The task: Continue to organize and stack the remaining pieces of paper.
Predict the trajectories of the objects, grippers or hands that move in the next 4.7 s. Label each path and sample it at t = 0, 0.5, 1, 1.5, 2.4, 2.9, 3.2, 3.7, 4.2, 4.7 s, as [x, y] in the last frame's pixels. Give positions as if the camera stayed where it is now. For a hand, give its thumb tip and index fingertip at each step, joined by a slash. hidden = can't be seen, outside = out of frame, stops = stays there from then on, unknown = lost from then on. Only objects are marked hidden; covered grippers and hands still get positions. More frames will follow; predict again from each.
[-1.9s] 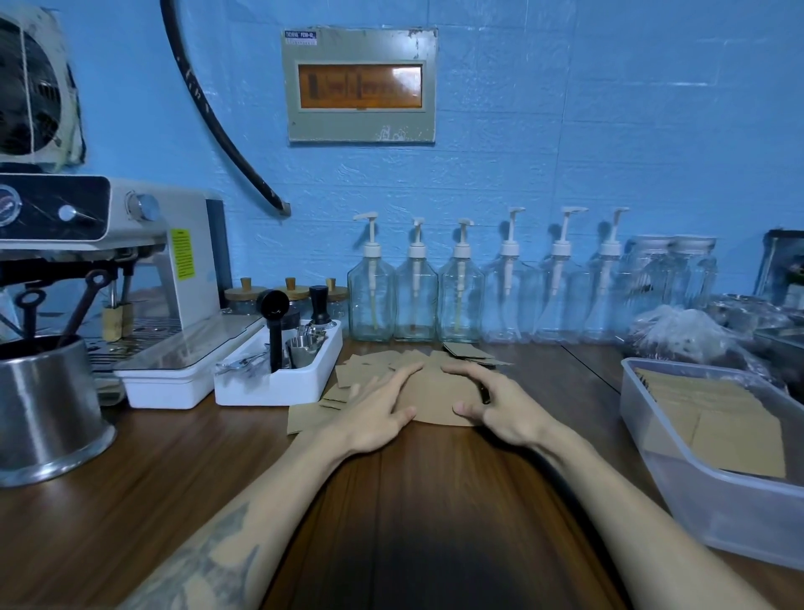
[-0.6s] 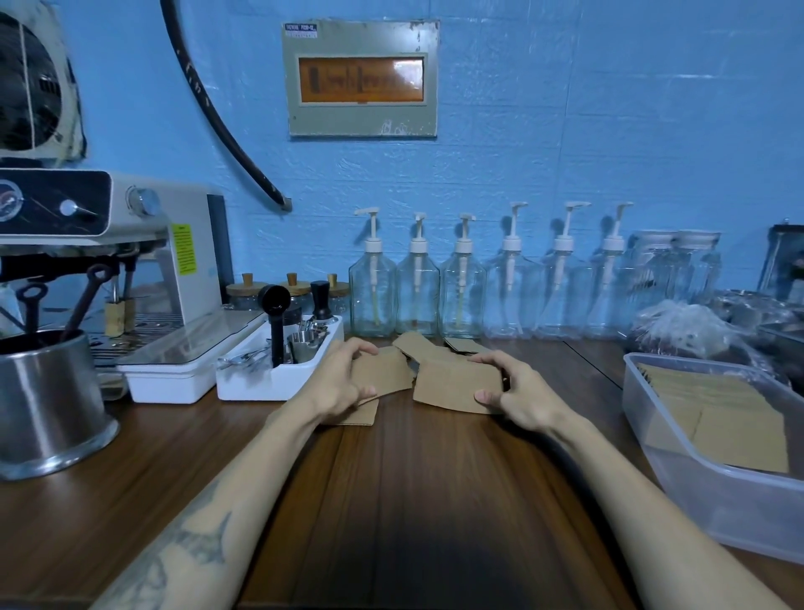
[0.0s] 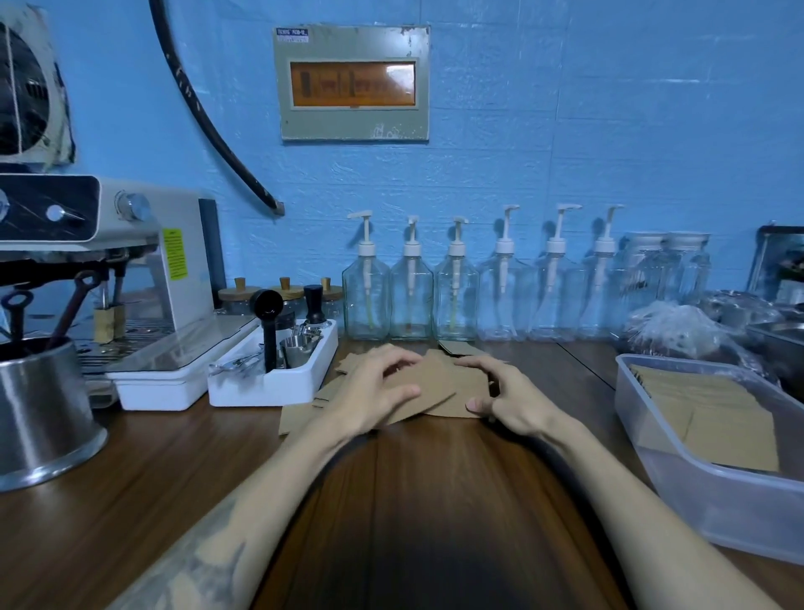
stack of brown paper sleeves: [457, 392] [430, 394] [436, 393] [443, 388] [444, 391] [445, 391] [457, 393] [443, 395] [435, 396] [430, 398]
stained brown paper sleeve: hidden [356, 367] [378, 369] [383, 377] [371, 387] [358, 339] [414, 387] [402, 378] [434, 399] hidden
left hand: [422, 386]/[425, 359] [426, 403]/[421, 359] [387, 357]/[385, 350] [392, 376]/[379, 357] [373, 409]/[370, 356] [349, 330]/[324, 303] [407, 368]/[395, 341] [421, 393]/[413, 316] [416, 400]/[425, 353] [424, 403]/[417, 359]
right hand: [468, 403]/[453, 364] [443, 406]/[436, 362] [459, 399]/[452, 366] [465, 395]/[456, 364] [465, 397]/[459, 363] [469, 396]/[460, 363] [465, 402]/[451, 363] [464, 406]/[448, 367] [468, 411]/[444, 369] [438, 398]/[436, 360]

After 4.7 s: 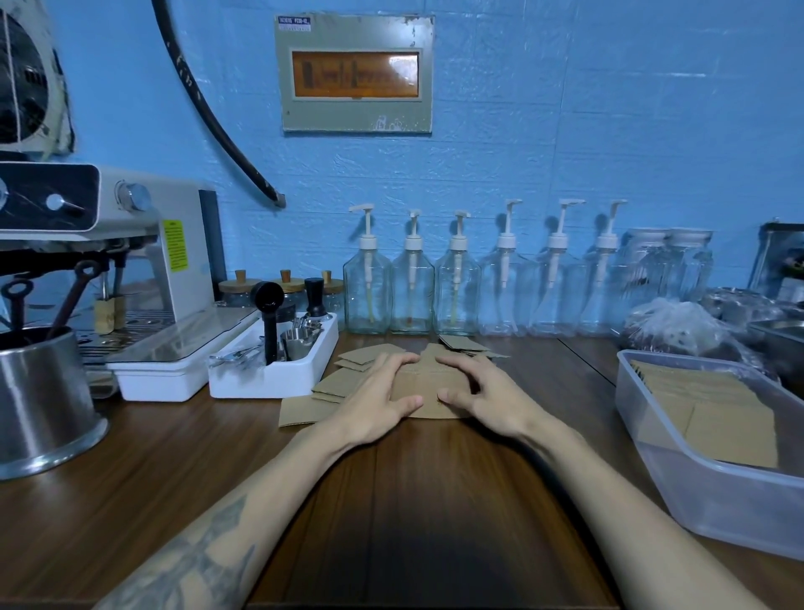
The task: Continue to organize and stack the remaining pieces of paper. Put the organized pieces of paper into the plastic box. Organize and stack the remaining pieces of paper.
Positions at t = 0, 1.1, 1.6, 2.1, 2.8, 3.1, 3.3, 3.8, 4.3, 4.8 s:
stack of brown paper sleeves: [431, 391] [426, 400] [564, 365] [742, 414] [714, 430] [721, 433] [720, 434] [759, 448] stops
stack of brown paper sleeves: hidden hidden hidden [447, 376] [447, 376] [447, 376] [447, 376] [447, 376] [447, 376] [422, 381]
left hand: [424, 396]/[417, 352] [423, 415]/[410, 365] [489, 363]/[484, 363] [648, 373]/[631, 374] [661, 396]/[644, 375] [662, 392]/[641, 375] [648, 386]/[632, 373] [473, 373]/[466, 351] [391, 386]/[389, 370] [395, 399]/[395, 384]
right hand: [439, 391]/[437, 354] [435, 392]/[438, 370] [580, 360]/[585, 344] [768, 408]/[774, 388] [727, 439]/[717, 395] [731, 436]/[722, 394] [722, 422]/[722, 387] [521, 361]/[517, 338] [439, 390]/[442, 375] [446, 396]/[438, 365]

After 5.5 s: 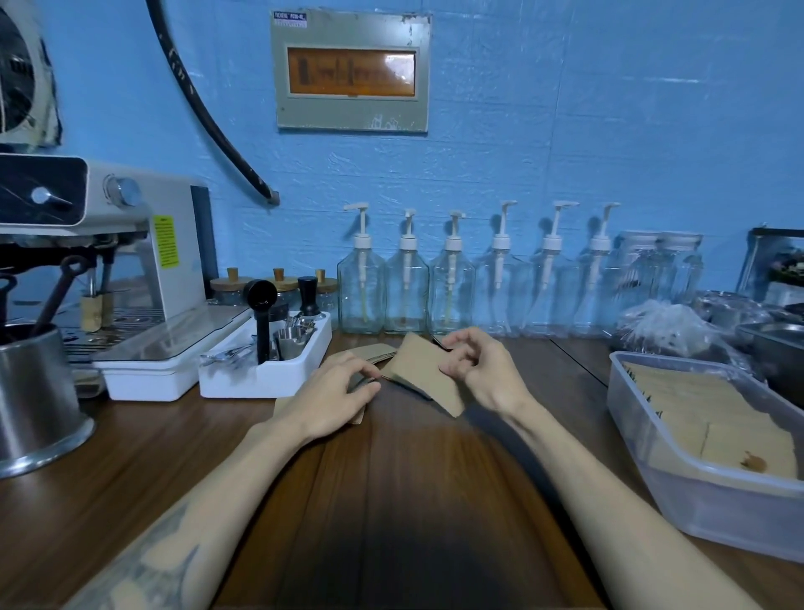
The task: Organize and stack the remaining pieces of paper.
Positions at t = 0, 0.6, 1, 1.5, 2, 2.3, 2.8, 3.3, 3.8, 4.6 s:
stack of brown paper sleeves: [427, 372] [411, 393] [424, 390] [426, 388] [429, 389] [434, 389] [447, 391] [410, 392] [421, 388] [435, 380]
brown paper sleeve: [286, 407] [286, 407] [286, 407] [347, 407] [372, 416] [370, 391] [394, 387] [410, 392] hidden hidden
left hand: [378, 380]/[380, 373] [390, 381]/[392, 375] [355, 389]/[354, 379] [369, 411]/[366, 388] [401, 438]/[390, 400] [385, 364]/[390, 346] [367, 391]/[361, 349] [392, 395]/[398, 354] [366, 380]/[362, 361] [369, 359]/[358, 348]
right hand: [441, 366]/[441, 345] [436, 397]/[455, 396] [452, 399]/[479, 389] [457, 394]/[480, 385] [459, 398]/[482, 385] [465, 404]/[465, 383] [468, 399]/[450, 375] [433, 397]/[422, 361] [448, 391]/[434, 367] [461, 386]/[447, 363]

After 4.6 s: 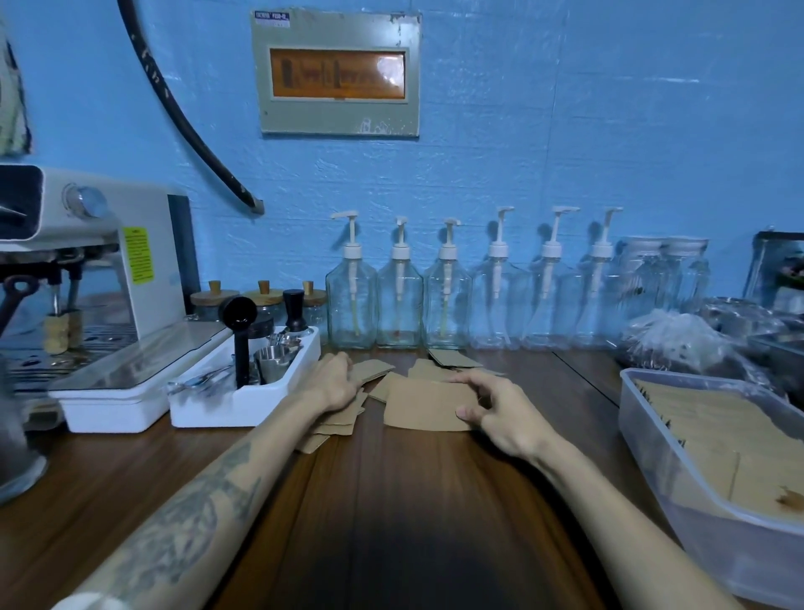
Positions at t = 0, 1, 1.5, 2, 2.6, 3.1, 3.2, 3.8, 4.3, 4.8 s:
stack of brown paper sleeves: [430, 405] [426, 407] [434, 415] [400, 422] [422, 407] [430, 401] [429, 401] [429, 404] [437, 415] [411, 414]
brown paper sleeve: [367, 371] [326, 372] [382, 423] [397, 427] hidden hidden hidden hidden hidden hidden
brown paper sleeve: hidden [367, 374] [367, 374] [367, 374] [367, 374] [367, 375] [364, 373] [334, 351] [396, 403] [408, 417]
left hand: [359, 377]/[348, 365] [310, 349]/[281, 332] [381, 420]/[379, 378] [397, 425]/[389, 393] [360, 366]/[348, 348] [362, 385]/[349, 370] [360, 387]/[349, 364] [323, 338]/[288, 317] [394, 408]/[397, 375] [398, 415]/[397, 384]
right hand: [459, 409]/[443, 383] [458, 413]/[445, 383] [461, 424]/[424, 393] [417, 423]/[403, 396] [452, 410]/[441, 385] [459, 404]/[447, 378] [460, 404]/[448, 378] [457, 407]/[444, 378] [460, 419]/[432, 385] [427, 419]/[414, 377]

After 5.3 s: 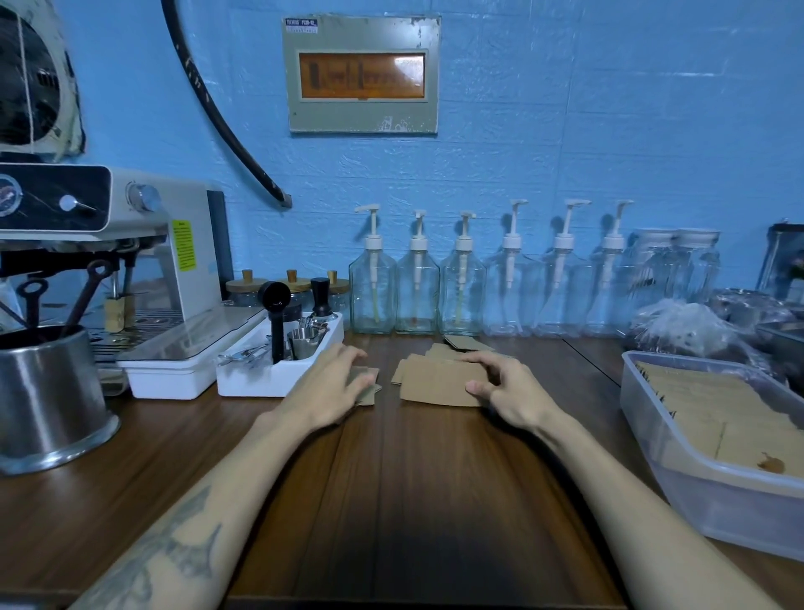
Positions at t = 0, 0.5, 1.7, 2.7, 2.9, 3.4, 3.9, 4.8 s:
stack of brown paper sleeves: [442, 381] [445, 382] [458, 381] [429, 389] [444, 383] [448, 381] [447, 380] [462, 381]
brown paper sleeve: [363, 382] [374, 386] [390, 368] [425, 389] hidden hidden hidden hidden
brown paper sleeve: hidden hidden [369, 391] [369, 391] [369, 391] [376, 383] [376, 351] [418, 393]
left hand: [374, 371]/[366, 351] [394, 401]/[379, 366] [381, 358]/[379, 347] [417, 388]/[411, 359] [398, 390]/[377, 353] [380, 393]/[366, 369] [364, 354]/[369, 350] [408, 382]/[398, 380]
right hand: [468, 384]/[455, 360] [469, 383]/[458, 361] [473, 385]/[461, 358] [451, 392]/[441, 367] [469, 386]/[459, 360] [471, 385]/[461, 358] stops

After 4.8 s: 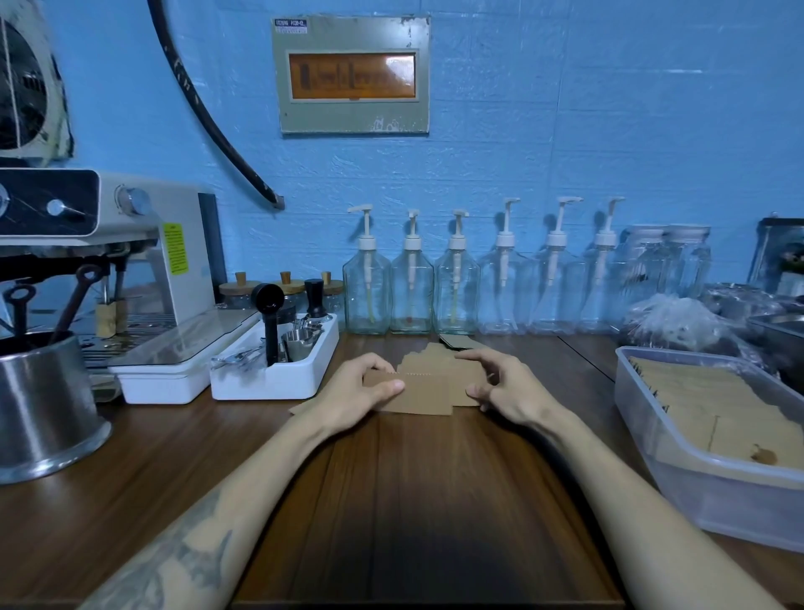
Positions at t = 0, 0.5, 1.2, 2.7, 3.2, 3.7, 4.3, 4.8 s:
stack of brown paper sleeves: [457, 380] [422, 389] [431, 383] [450, 382] [443, 383] [446, 389] [393, 393] [360, 384]
brown paper sleeve: [303, 407] [303, 407] [353, 394] [371, 393] [358, 349] [386, 401] [389, 395] hidden
left hand: [403, 382]/[393, 380] [413, 390]/[409, 350] [357, 399]/[349, 382] [371, 415]/[364, 376] [350, 357]/[315, 325] [385, 405]/[383, 370] [387, 400]/[386, 350] [350, 392]/[348, 365]
right hand: [470, 388]/[455, 357] [455, 402]/[425, 357] [459, 389]/[450, 358] [471, 389]/[463, 359] [466, 388]/[459, 358] [455, 401]/[441, 366] [415, 402]/[404, 351] [448, 378]/[445, 354]

